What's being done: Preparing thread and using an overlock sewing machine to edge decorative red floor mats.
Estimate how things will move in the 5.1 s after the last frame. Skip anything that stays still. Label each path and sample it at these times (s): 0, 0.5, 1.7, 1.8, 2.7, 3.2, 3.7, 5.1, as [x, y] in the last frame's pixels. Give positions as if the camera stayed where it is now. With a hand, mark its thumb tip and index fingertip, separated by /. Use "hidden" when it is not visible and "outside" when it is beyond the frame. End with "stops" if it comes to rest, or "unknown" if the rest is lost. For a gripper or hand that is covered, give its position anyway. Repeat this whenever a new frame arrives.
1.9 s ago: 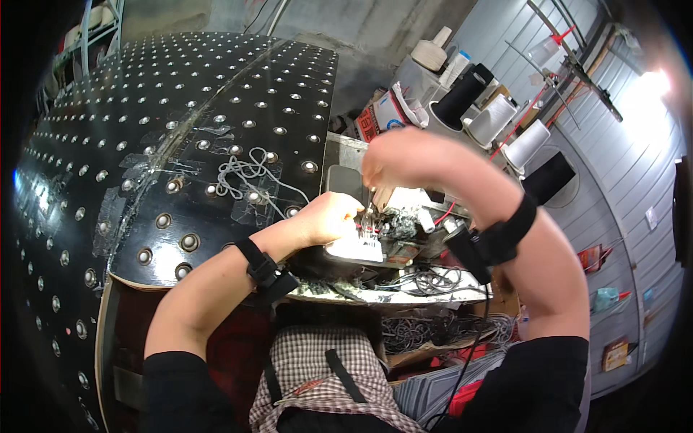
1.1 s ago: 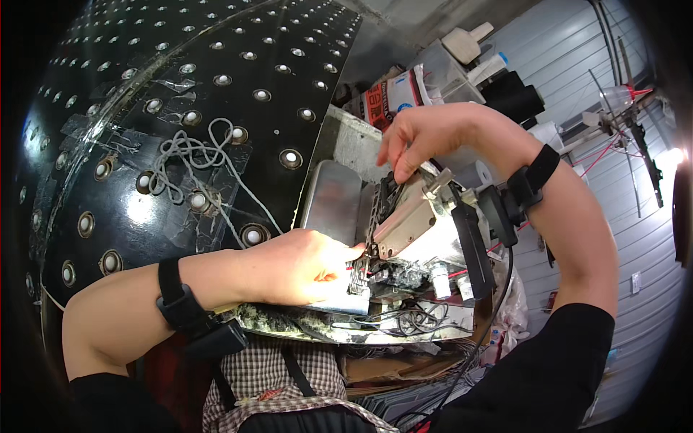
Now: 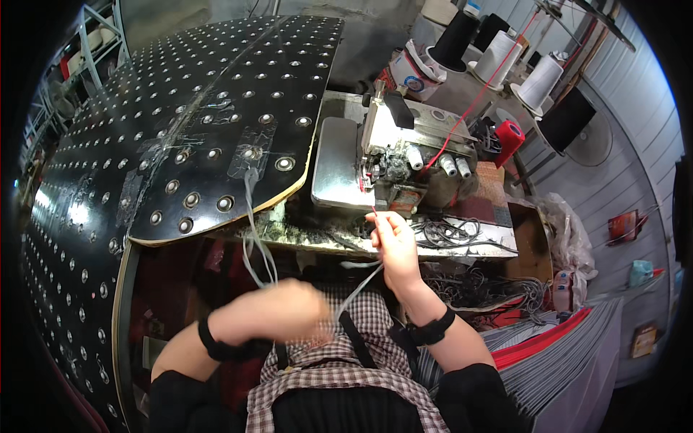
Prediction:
grey cord-like trim strip: [260, 258] [326, 289] [326, 289] hidden hidden hidden hidden hidden
red thread chain: [371, 206] [372, 191] [343, 158] stops
left hand: [324, 329]/[319, 319] [339, 184]/[344, 181] [318, 371]/[320, 364] [311, 368]/[313, 359] unknown
right hand: [377, 220]/[367, 222] [386, 196]/[386, 200] [334, 389]/[337, 382] [327, 371]/[328, 365] [296, 168]/[292, 156] [310, 242]/[314, 239] [160, 327]/[162, 319] [360, 201]/[362, 191]

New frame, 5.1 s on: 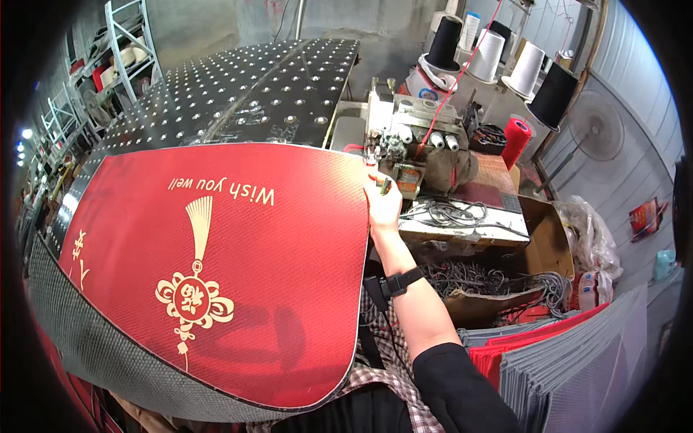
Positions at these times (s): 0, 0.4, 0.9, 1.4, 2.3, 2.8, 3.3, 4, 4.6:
red floor mat with gold lettering and tassel design: [195, 276] [197, 272] [209, 216] [219, 164] [244, 176] [253, 142] [271, 109] [193, 155] [207, 163]
small thread snips: [386, 186] [381, 206] [377, 227] [378, 198] [378, 220] [378, 212] [378, 196] [388, 206] [401, 219]
left hand: [102, 379]/[104, 364] [112, 373]/[116, 359] [107, 310]/[118, 299] [141, 249]/[132, 247] [146, 243]/[151, 235] [165, 184]/[169, 180] [191, 144]/[194, 140] [194, 226]/[186, 209] [56, 230]/[60, 236]
right hand: [367, 181]/[370, 174] [365, 200]/[373, 185] [359, 234]/[367, 207] [356, 205]/[364, 180] [351, 233]/[360, 196] [354, 224]/[367, 186] [365, 194]/[365, 179] [233, 227]/[222, 216] [383, 251]/[361, 236]

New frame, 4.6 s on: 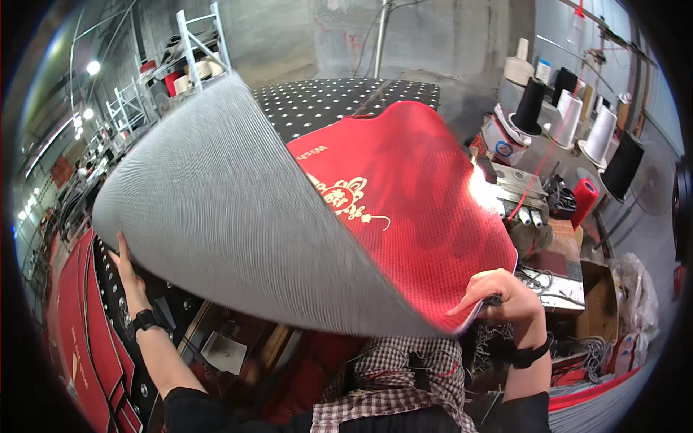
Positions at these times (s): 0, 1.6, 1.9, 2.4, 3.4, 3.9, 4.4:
red floor mat with gold lettering and tassel design: [309, 216] [289, 337] [293, 329] [310, 290] [318, 250] [351, 236] [362, 223]
small thread snips: [492, 300] [466, 274] [465, 265] [450, 334] [442, 377] hidden hidden
left hand: [118, 233]/[121, 236] [122, 358]/[133, 342] [123, 358]/[134, 343] [127, 365]/[137, 351] [136, 301]/[154, 291] [167, 258]/[174, 244] [202, 213]/[221, 209]
right hand: [470, 325]/[456, 312] [447, 276]/[457, 251] [449, 267]/[456, 246] [428, 333]/[436, 309] [421, 392]/[410, 372] [418, 395]/[422, 361] [413, 366]/[443, 321]

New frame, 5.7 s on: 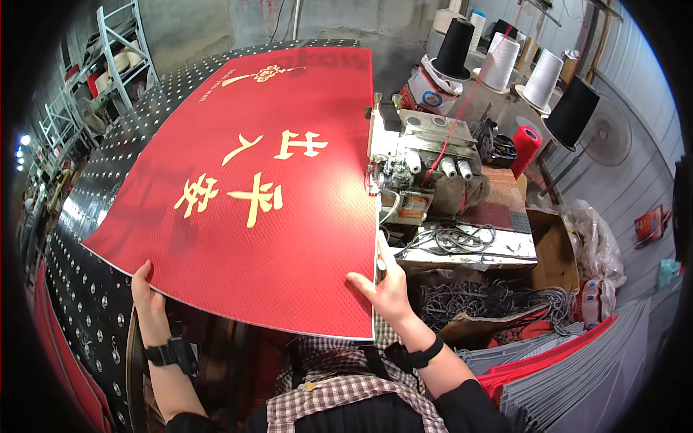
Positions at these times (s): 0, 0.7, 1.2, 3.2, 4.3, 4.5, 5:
red floor mat with gold lettering and tassel design: [260, 162] [280, 118] [277, 105] [198, 264] [216, 208] [224, 192] [237, 206]
small thread snips: [380, 267] [390, 234] [356, 259] [373, 277] [385, 245] [390, 232] [388, 218]
left hand: [146, 260]/[150, 251] [180, 181]/[183, 176] [191, 165]/[191, 162] unknown
right hand: [350, 276]/[381, 231] [365, 234]/[373, 215] [334, 256]/[338, 250] [348, 281]/[349, 254] [364, 256]/[364, 229] [366, 241]/[358, 225] [363, 231]/[357, 216]

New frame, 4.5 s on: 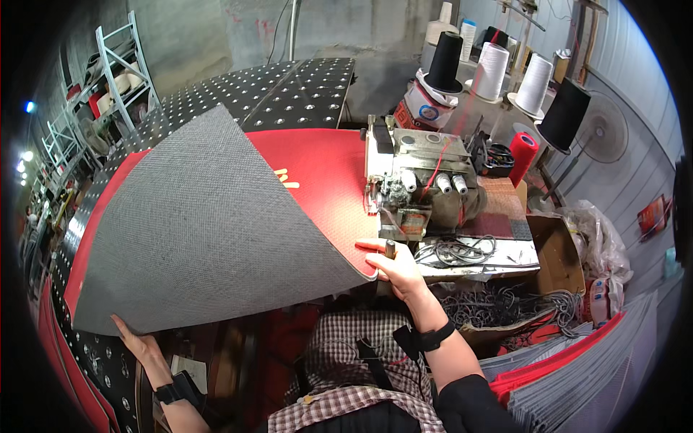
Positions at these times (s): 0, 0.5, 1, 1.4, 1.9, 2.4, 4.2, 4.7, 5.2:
red floor mat with gold lettering and tassel design: [227, 216] [240, 229] [249, 219] [258, 191] [272, 157] [267, 143] [212, 327] [210, 342] [212, 339]
small thread snips: [390, 249] [387, 236] [383, 259] [383, 268] [379, 254] [365, 254] [380, 308] [377, 327] [383, 309]
left hand: [111, 316]/[115, 311] [131, 292]/[130, 284] [145, 287]/[139, 274] [145, 233]/[151, 229] [172, 195]/[172, 185] [179, 180]/[182, 183] unknown
right hand: [366, 259]/[358, 244] [364, 250]/[358, 235] [354, 272]/[361, 235] [355, 284]/[364, 239] [364, 252]/[363, 232] [359, 261]/[364, 228] [360, 311]/[365, 267] [359, 331]/[359, 291] [366, 313]/[365, 280]

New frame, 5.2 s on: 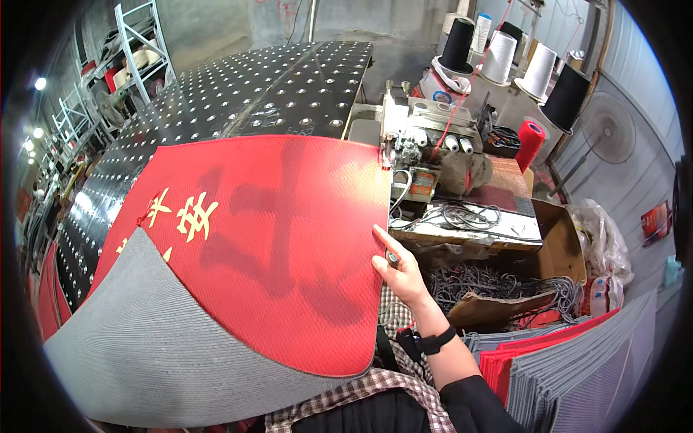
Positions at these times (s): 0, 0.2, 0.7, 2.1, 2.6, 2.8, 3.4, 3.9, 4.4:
red floor mat with gold lettering and tassel design: [222, 276] [228, 267] [235, 239] [273, 190] [287, 170] [289, 163] [292, 149] [286, 130] [296, 104]
small thread snips: [392, 259] [391, 258] [379, 336] hidden [386, 300] [388, 297] [387, 274] [391, 214] [396, 206]
right hand: [375, 262]/[377, 230] [375, 257]/[377, 231] [360, 351]/[346, 347] [361, 346]/[362, 305] [349, 325]/[400, 261] [348, 318]/[398, 257] [350, 285]/[393, 233] [360, 220]/[393, 180] [379, 204]/[389, 186]

